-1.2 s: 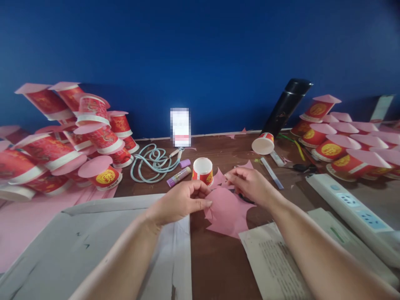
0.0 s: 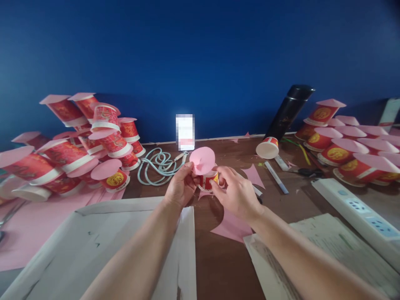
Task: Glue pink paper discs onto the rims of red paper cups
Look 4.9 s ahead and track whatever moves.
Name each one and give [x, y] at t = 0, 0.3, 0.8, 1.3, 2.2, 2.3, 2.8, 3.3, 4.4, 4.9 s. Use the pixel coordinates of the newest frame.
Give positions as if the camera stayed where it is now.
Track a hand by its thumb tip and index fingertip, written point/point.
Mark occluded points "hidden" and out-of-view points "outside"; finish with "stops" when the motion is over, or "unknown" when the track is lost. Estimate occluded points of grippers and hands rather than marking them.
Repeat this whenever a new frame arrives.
pink paper disc: [202, 160] [204, 161] [204, 161] [205, 162] [203, 161] [203, 161] [203, 162] [203, 162] [202, 162] [217, 159]
red paper cup with gold emblem: [207, 179] [207, 180] [208, 180] [208, 181] [210, 180] [210, 180] [210, 180] [210, 179] [216, 174] [219, 177]
left hand: [193, 164]/[194, 164] [193, 164]/[195, 165] [194, 163]/[195, 165] [194, 164]/[195, 165] [193, 164]/[193, 166] [193, 164]/[193, 166] [192, 163]/[193, 165] [192, 164]/[194, 166] [192, 164]/[191, 166] [207, 158]/[205, 162]
right hand: [216, 181]/[215, 174] [215, 179]/[217, 178] [213, 180]/[214, 178] [215, 179]/[215, 177] [221, 183]/[219, 172] [221, 185]/[216, 172] [219, 189]/[209, 175] [219, 191]/[210, 175] [221, 190]/[214, 176] [240, 163]/[237, 160]

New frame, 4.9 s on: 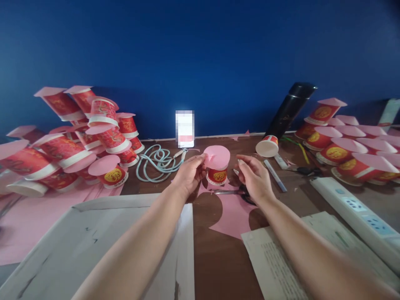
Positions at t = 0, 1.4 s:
left hand: [206, 155]/[204, 159] [214, 158]/[209, 164]
right hand: [240, 160]/[237, 157] [230, 156]/[232, 165]

